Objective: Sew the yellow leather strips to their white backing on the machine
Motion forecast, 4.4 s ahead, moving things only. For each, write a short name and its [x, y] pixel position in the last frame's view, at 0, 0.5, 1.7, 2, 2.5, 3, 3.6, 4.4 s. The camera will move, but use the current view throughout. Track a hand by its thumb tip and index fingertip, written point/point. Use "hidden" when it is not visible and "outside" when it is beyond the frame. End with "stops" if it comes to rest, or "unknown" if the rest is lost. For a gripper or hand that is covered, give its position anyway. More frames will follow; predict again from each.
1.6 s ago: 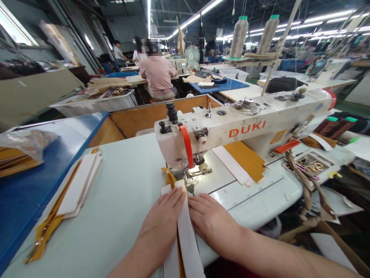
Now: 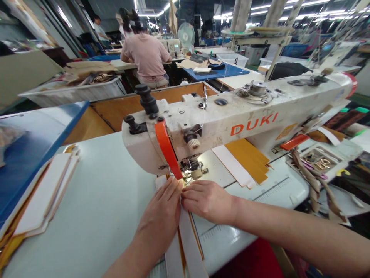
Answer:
yellow zipper panel with two white strips: [183, 233] [184, 235] [178, 217] [179, 217] [178, 219] [177, 219] [176, 206] [172, 178]
left hand: [178, 198]/[184, 183] [177, 199]/[184, 182] outside/[205, 268] outside/[205, 267] outside/[205, 269] outside/[202, 266] [183, 265]/[196, 246] [173, 190]/[180, 183]
right hand: [183, 205]/[188, 207] [185, 208]/[185, 206] [217, 266]/[210, 260] [216, 267]/[211, 260] [215, 268]/[205, 262] [213, 267]/[212, 267] [204, 245]/[206, 246] [186, 189]/[187, 189]

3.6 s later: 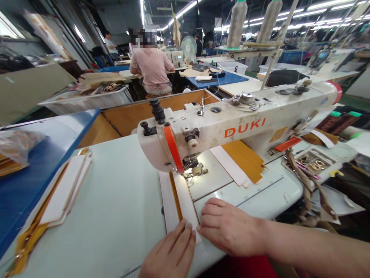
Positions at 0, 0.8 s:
yellow zipper panel with two white strips: [178, 202] [175, 177]
left hand: [184, 253]/[197, 239] [176, 188]/[182, 182]
right hand: [203, 237]/[206, 239] [187, 188]/[188, 188]

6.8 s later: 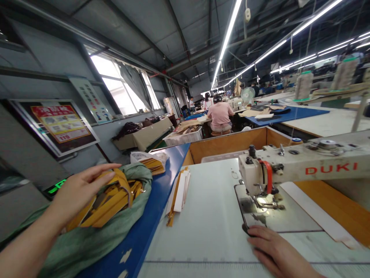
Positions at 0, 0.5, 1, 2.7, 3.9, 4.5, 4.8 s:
yellow leather zipper panel: hidden [216, 227] [241, 249] [250, 227] [244, 232] [245, 232] [247, 241]
white-backed strip: [315, 212] [315, 212] [315, 212] [310, 194] [252, 231] [249, 230] [251, 238]
right hand: [255, 252]/[246, 246] [236, 229]/[222, 224] [240, 240]/[236, 235] [307, 199]/[309, 194] [265, 250]/[253, 229] [255, 238]/[251, 234] [251, 237]/[247, 228]

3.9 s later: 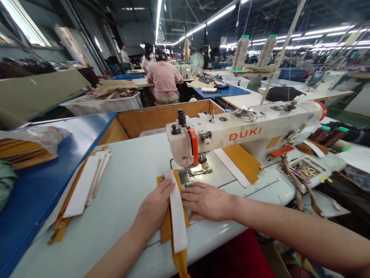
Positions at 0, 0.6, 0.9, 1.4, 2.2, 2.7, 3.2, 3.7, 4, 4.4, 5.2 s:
yellow leather zipper panel: [171, 212] [172, 211] [174, 220] [180, 234] [180, 229] [178, 216] [179, 216] [178, 213] [179, 208] [176, 201] [181, 224]
white-backed strip: [176, 212] [173, 213] [174, 220] [188, 229] [189, 220] [186, 209] [187, 214] [186, 210] [185, 206] [184, 200] [186, 220]
left hand: [169, 194]/[175, 185] [164, 196]/[175, 183] [167, 202]/[177, 188] [178, 208]/[185, 193] [176, 204]/[185, 191] [176, 204]/[184, 192] stops
right hand: [189, 222]/[181, 206] [181, 215]/[179, 211] [178, 215]/[176, 206] [188, 251]/[184, 222] [189, 259]/[185, 225] [187, 242]/[184, 226] [188, 255]/[183, 220] [188, 249]/[182, 222] [214, 202]/[212, 202] [246, 111]/[243, 109] [253, 106]/[251, 102]

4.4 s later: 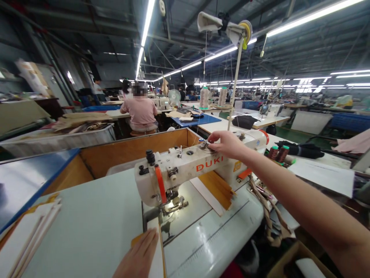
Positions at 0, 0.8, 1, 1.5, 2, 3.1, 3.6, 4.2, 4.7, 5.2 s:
yellow leather zipper panel: [147, 255] outside outside outside outside outside outside [161, 276] stops
white-backed strip: [156, 251] outside outside outside outside outside [171, 267] [172, 266] stops
left hand: [144, 257]/[160, 239] [145, 257]/[161, 238] [147, 257]/[161, 238] [148, 260]/[161, 240] [147, 260]/[161, 238] [149, 258]/[163, 240] [158, 239]/[171, 222] [160, 234]/[170, 218] [162, 234]/[170, 221] [162, 247]/[169, 229]
right hand: [210, 144]/[208, 143] [211, 143]/[209, 140] [199, 230]/[187, 229] outside outside/[166, 277] [159, 269]/[164, 268] [167, 245]/[171, 246] [167, 242]/[171, 243] [168, 244]/[171, 244] [170, 245]/[169, 241]

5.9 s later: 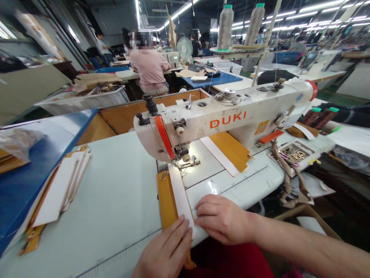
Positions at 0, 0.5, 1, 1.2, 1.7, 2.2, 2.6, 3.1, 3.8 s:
yellow leather zipper panel: [170, 205] [170, 205] [169, 204] [168, 204] [168, 202] [168, 197] [165, 180] [168, 173] [143, 195]
white-backed strip: [182, 198] [181, 199] [181, 198] [179, 196] [180, 198] [179, 193] [175, 178] [174, 168] [153, 183]
left hand: [181, 247]/[193, 235] [179, 248]/[193, 236] [181, 249]/[194, 236] [181, 250]/[194, 236] [180, 246]/[190, 234] [179, 235]/[189, 223] [171, 203]/[181, 195] [165, 178]/[177, 172] [151, 222]/[166, 206]
right hand: [204, 229]/[195, 228] [203, 233]/[196, 229] [202, 231]/[194, 228] [198, 234]/[195, 233] [198, 232]/[196, 232] [196, 221]/[195, 222] [186, 196]/[188, 196] [180, 178]/[180, 176] [184, 179]/[184, 180]

